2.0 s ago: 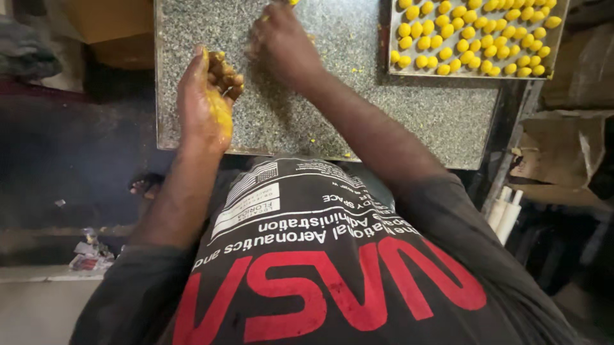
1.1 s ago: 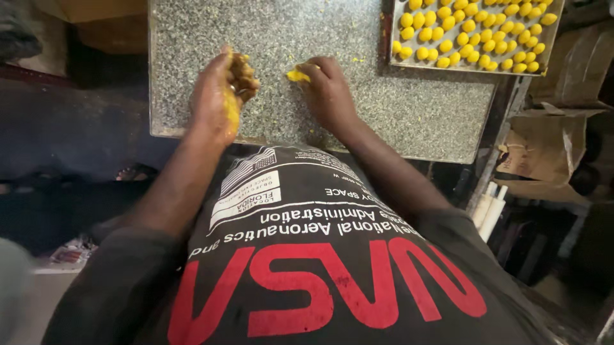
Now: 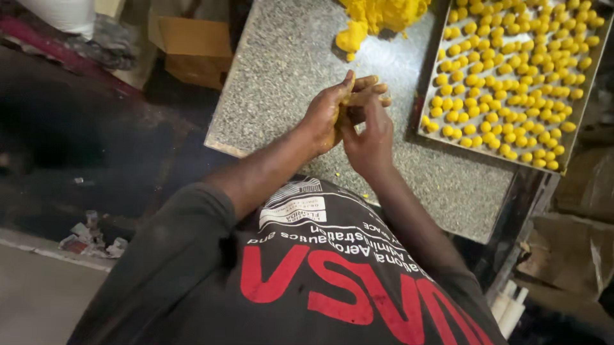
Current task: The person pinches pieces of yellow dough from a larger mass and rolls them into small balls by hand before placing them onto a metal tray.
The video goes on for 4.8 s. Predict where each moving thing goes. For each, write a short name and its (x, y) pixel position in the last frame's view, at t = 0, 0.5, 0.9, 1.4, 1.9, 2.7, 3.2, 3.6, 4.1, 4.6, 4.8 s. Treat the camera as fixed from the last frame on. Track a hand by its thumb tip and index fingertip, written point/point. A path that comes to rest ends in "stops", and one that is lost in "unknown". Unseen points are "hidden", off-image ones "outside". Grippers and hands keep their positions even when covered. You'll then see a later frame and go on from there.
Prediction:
small yellow dough ball: hidden hidden hidden (314, 101) (352, 117) (426, 106) hidden hidden hidden hidden hidden
small yellow dough ball: hidden hidden hidden hidden hidden hidden hidden (366, 58) (374, 77) (339, 108) (315, 102)
left hand: (345, 75)/(371, 84) (334, 66)/(382, 57) (348, 70)/(399, 69) (311, 57)/(377, 62) (338, 57)/(391, 85) (337, 73)/(341, 86) (241, 35)/(251, 48) (269, 70)/(278, 79) (270, 69)/(282, 81) (344, 75)/(362, 83) (314, 64)/(337, 78)
right hand: (348, 115)/(356, 102) (328, 117)/(338, 60) (344, 115)/(365, 56) (312, 137)/(324, 94) (467, 130)/(484, 87) (447, 106)/(434, 97) (403, 106)/(408, 92) (359, 71)/(363, 60) (369, 80)/(370, 76) (374, 95)/(380, 84) (385, 63)/(392, 53)

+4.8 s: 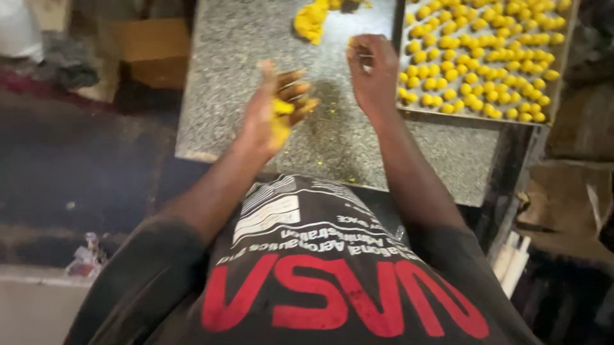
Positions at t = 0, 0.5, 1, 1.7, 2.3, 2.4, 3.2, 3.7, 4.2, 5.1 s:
small yellow dough ball: (283, 107) (243, 113) (255, 108) (277, 110) hidden hidden hidden (305, 130) (278, 107) (436, 132)
left hand: (272, 69)/(301, 77) (226, 79)/(251, 87) (240, 75)/(269, 77) (277, 73)/(298, 65) (262, 65)/(322, 30) (251, 58)/(322, 33) (285, 60)/(353, 55) (272, 64)/(347, 53) (236, 49)/(306, 62) (251, 84)/(259, 89)
right hand: (348, 51)/(353, 40) (335, 13)/(338, 11) (338, 46)/(334, 40) (294, 106)/(292, 92) (264, 137)/(251, 85) (272, 131)/(260, 79) (304, 120)/(322, 50) (296, 146)/(310, 87) (411, 108)/(404, 38) (454, 123)/(449, 115)

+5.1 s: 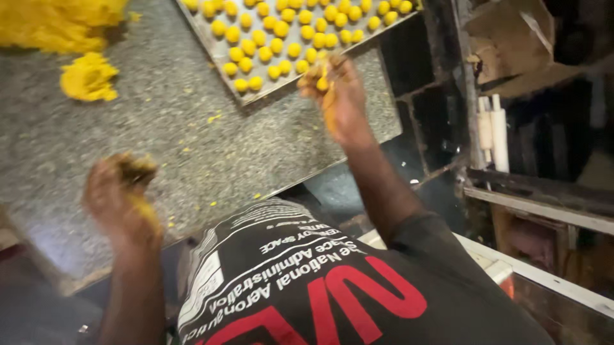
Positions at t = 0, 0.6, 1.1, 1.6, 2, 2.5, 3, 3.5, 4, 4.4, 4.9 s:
small yellow dough ball: hidden hidden hidden hidden (186, 66) hidden hidden hidden (129, 164) (153, 166) (148, 173)
small rough lump of yellow dough: (89, 78) (89, 78) (89, 78) (88, 78) (123, 72) outside stops
left hand: (105, 166)/(125, 160) (69, 209)/(90, 203) (53, 208)/(72, 202) (103, 190)/(119, 187) (109, 185)/(126, 179) (77, 130)/(124, 104) (48, 145)/(100, 89) (67, 148)/(123, 90) (92, 149)/(143, 132) (161, 167)/(174, 156) (156, 173)/(167, 163)

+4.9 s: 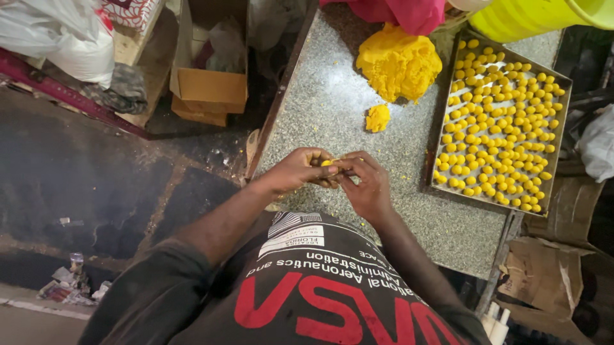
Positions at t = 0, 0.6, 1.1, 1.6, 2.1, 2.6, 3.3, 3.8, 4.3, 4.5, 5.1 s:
small yellow dough ball: (328, 164) (311, 157) (317, 158) (324, 158) (332, 159) (335, 162) (331, 158) (332, 156) hidden hidden hidden
left hand: (333, 168)/(336, 168) (319, 135)/(334, 139) (332, 124)/(368, 120) (342, 121)/(378, 116) (322, 121)/(356, 138) (340, 168)/(344, 165) (330, 159)/(337, 156) (330, 149)/(343, 145) (345, 118)/(377, 122) (340, 114)/(382, 106) (350, 117)/(390, 123)
right hand: (337, 175)/(336, 164) (373, 144)/(377, 135) (323, 159)/(346, 105) (327, 164)/(332, 123) (341, 153)/(350, 134) (341, 175)/(341, 162) (343, 168)/(344, 158) (357, 143)/(363, 128) (340, 158)/(340, 116) (316, 182)/(335, 123) (352, 154)/(371, 113)

